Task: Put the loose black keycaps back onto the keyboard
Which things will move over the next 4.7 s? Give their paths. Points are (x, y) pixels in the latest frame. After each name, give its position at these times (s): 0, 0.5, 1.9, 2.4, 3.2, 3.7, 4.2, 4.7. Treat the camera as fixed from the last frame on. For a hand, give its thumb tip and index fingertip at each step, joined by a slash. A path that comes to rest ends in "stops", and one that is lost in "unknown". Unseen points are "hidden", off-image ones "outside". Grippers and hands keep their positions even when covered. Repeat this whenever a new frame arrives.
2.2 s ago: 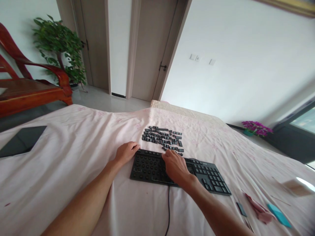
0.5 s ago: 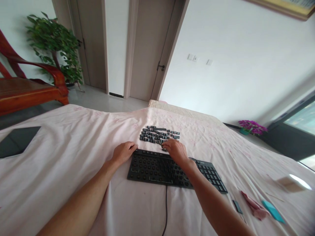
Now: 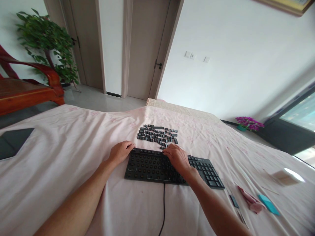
black keycap: hidden hidden (161, 146) (161, 145) (166, 154) (166, 153) hidden hidden
right hand: (165, 152)/(163, 153) (164, 153)/(163, 156) (163, 146)/(161, 147) (162, 143)/(161, 145) (167, 153)/(165, 154) (170, 161)/(165, 153) (166, 148)/(165, 148) (164, 146)/(163, 148)

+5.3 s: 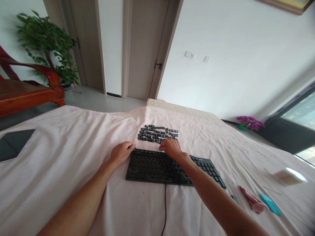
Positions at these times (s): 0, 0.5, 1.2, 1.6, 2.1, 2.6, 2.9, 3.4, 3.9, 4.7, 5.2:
black keycap: (160, 148) (160, 148) (171, 154) (171, 155) (171, 155) hidden hidden hidden hidden hidden hidden
right hand: (161, 148)/(160, 148) (162, 148)/(160, 148) (173, 153)/(170, 154) (172, 155)/(170, 157) (175, 162)/(169, 156) (175, 156)/(170, 155) (173, 154)/(170, 155) (173, 154)/(170, 155) (172, 154)/(170, 155) (176, 149)/(171, 148) (167, 149)/(167, 150)

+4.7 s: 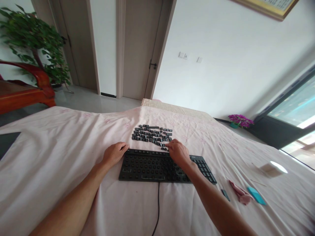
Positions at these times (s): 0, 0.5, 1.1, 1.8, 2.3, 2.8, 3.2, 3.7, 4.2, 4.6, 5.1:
black keycap: hidden (160, 149) (159, 148) (170, 154) (170, 154) hidden hidden hidden hidden hidden hidden
black keycap: hidden hidden hidden hidden hidden hidden hidden (165, 148) (163, 146) (173, 152) (173, 155)
right hand: (169, 147)/(165, 147) (161, 148)/(161, 149) (161, 148)/(160, 149) (170, 153)/(168, 155) (173, 160)/(168, 155) (169, 147)/(167, 148) (167, 147)/(166, 149) (165, 147)/(165, 149) (166, 145)/(165, 148) (174, 150)/(172, 151) (174, 153)/(172, 154)

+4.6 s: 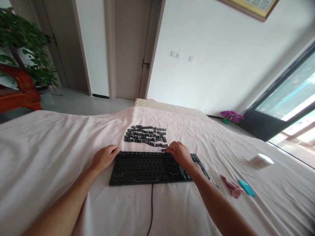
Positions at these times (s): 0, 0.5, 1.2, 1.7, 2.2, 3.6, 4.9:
black keycap: hidden hidden hidden (163, 150) (161, 149) (170, 154) hidden
right hand: (167, 149)/(166, 150) (167, 152)/(166, 154) (171, 160)/(166, 157) (166, 147)/(164, 148) (162, 147)/(161, 148) (171, 153)/(170, 156) (168, 149)/(167, 149)

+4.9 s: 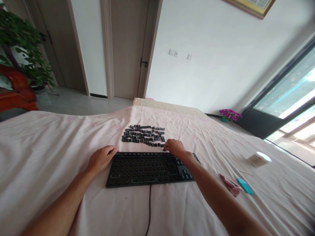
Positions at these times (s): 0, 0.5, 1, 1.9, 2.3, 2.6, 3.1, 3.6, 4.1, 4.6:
black keyboard: (157, 168) (157, 168) (157, 168) (157, 168) (158, 168) (159, 163) (165, 164) stops
black keycap: (165, 149) (167, 147) (172, 154) (172, 155) hidden hidden hidden hidden hidden hidden
left hand: (118, 149)/(116, 154) (117, 150)/(117, 154) (117, 150)/(117, 154) (117, 150)/(116, 154) (114, 153)/(115, 159) (118, 147)/(116, 157) (116, 147)/(117, 154) (113, 145)/(118, 149) (113, 146)/(118, 148) (112, 142)/(116, 142)
right hand: (167, 148)/(165, 149) (168, 147)/(167, 147) (173, 153)/(173, 157) (180, 161)/(171, 153) (198, 155)/(195, 151) (197, 152)/(195, 147) (146, 139)/(144, 140) (124, 138)/(123, 138) (124, 137)/(123, 139) (122, 135)/(121, 136)

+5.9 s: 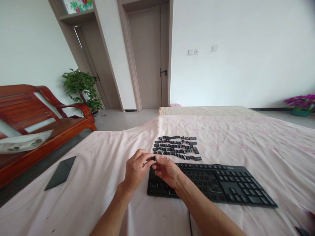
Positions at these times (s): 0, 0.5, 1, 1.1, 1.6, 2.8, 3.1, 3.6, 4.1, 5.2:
black keycap: (154, 159) (154, 160) (152, 167) (151, 168) (150, 167) hidden hidden hidden hidden hidden
black keycap: hidden hidden hidden hidden hidden hidden hidden (154, 151) (153, 150) (155, 168)
left hand: (153, 160)/(154, 156) (153, 161)/(155, 157) (143, 159)/(146, 156) (143, 160)/(147, 159) (146, 163)/(149, 162) stops
right hand: (156, 157)/(154, 158) (155, 159)/(154, 160) (154, 167)/(152, 167) (153, 168)/(151, 168) (151, 168)/(153, 171) (153, 174)/(150, 170) (157, 158)/(153, 158) (154, 152)/(157, 152) (154, 151)/(155, 150) (156, 169)/(156, 169)

